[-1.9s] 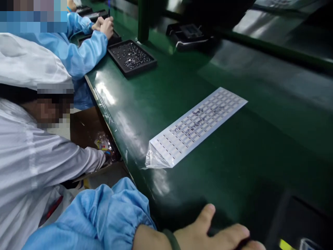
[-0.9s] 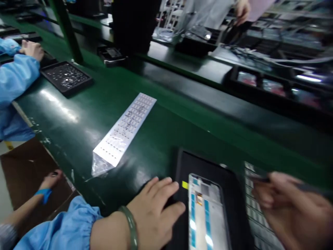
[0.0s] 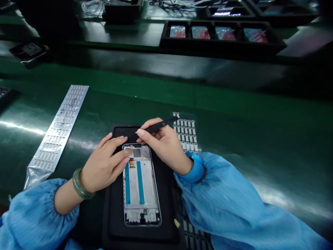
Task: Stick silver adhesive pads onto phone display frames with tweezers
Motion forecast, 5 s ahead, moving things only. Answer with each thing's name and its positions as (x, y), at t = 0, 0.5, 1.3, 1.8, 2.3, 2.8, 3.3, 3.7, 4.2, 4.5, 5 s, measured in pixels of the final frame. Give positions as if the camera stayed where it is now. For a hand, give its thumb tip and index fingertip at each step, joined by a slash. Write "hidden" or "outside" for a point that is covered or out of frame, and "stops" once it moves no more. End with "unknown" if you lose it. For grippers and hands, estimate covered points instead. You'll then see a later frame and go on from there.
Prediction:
black tweezers: (157, 126) (156, 127) (155, 135) (152, 136) (151, 137) (150, 136) (150, 136) (146, 140) (151, 136) (149, 138) (148, 137)
right hand: (138, 131)/(142, 129) (136, 132)/(141, 129) (139, 140)/(139, 139) (138, 139)/(136, 139) (137, 139)/(136, 139) stops

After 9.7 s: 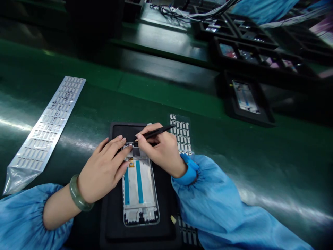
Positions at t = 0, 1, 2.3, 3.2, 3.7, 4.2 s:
black tweezers: (155, 133) (153, 133) (150, 132) (165, 112) (180, 95) (218, 105)
black tray with phone display frame: (140, 185) (140, 185) (140, 185) (140, 185) (134, 112) (144, 60)
black tray with phone display frame: (246, 97) (246, 97) (246, 97) (246, 97) (246, 97) (237, 82)
left hand: (127, 162)/(133, 147) (127, 162)/(132, 147) (127, 162)/(133, 148) (124, 161)/(133, 154) (102, 140)/(103, 120) (98, 138)/(97, 125)
right hand: (139, 136)/(140, 136) (137, 136)/(139, 136) (137, 137)/(137, 137) (156, 118)/(154, 114) (172, 98)/(175, 102) (213, 109)/(215, 100)

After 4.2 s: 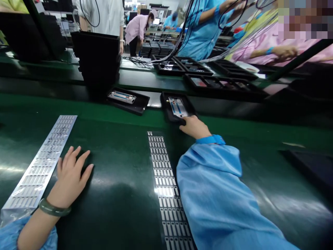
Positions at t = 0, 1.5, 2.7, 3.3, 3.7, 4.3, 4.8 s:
black tweezers: (182, 122) (149, 165) (163, 137) (163, 138) (137, 151) (135, 158) (135, 159)
black tray with phone display frame: (178, 108) (127, 201) stops
pad sheet in clear plastic sleeve: (44, 160) (37, 156) stops
small silver adhesive pad: hidden hidden (151, 146) (140, 139) (114, 161) (114, 164) (113, 164)
left hand: (88, 165)/(88, 152) (41, 157)/(21, 151) (160, 176)/(157, 162) (114, 173)/(113, 157) (117, 188)/(113, 174) (112, 185)/(112, 175) (112, 185)/(112, 174)
right hand: (179, 125)/(179, 118) (151, 169)/(147, 156) (156, 133)/(160, 134) (153, 135)/(154, 137) (124, 154)/(129, 151) (121, 161)/(127, 160) (121, 161)/(126, 161)

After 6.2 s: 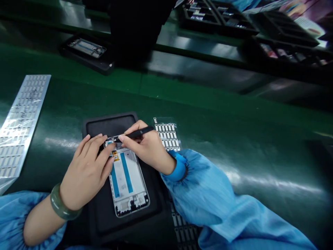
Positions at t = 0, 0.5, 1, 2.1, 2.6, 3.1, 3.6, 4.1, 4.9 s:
black tweezers: (137, 133) (137, 116) (133, 127) (130, 132) (131, 131) (125, 130) (129, 131) (126, 128) (124, 132)
right hand: (120, 136)/(126, 135) (120, 118)/(127, 115) (119, 132)/(120, 129) (117, 135)/(117, 133) (120, 135)/(118, 133) (116, 134)/(114, 133) (117, 134)/(117, 133) (115, 131)/(115, 130) (115, 134)/(115, 134)

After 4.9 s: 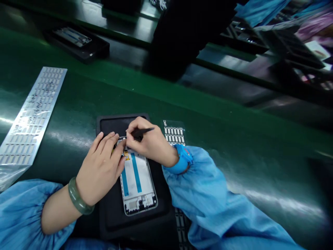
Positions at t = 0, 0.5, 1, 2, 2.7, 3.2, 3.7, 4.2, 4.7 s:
black tweezers: (139, 133) (142, 128) (139, 130) (142, 128) (142, 128) (139, 133) (157, 104) (170, 90) (190, 98)
black tray with phone display frame: (137, 176) (137, 176) (137, 176) (137, 176) (137, 176) (137, 176) (137, 176) (131, 125) (166, 78)
left hand: (123, 157)/(125, 142) (123, 156)/(126, 140) (123, 157)/(125, 141) (124, 156)/(126, 141) (123, 156)/(126, 141) (123, 156)/(125, 142) (122, 152)/(126, 141) (108, 141)/(110, 125) (110, 146)/(113, 133)
right hand: (130, 133)/(130, 133) (129, 131)/(132, 130) (129, 133)/(129, 132) (131, 131)/(133, 130) (129, 132)/(130, 130) (126, 135)/(126, 134) (146, 109)/(141, 107) (165, 95)/(166, 92) (185, 100)/(189, 95)

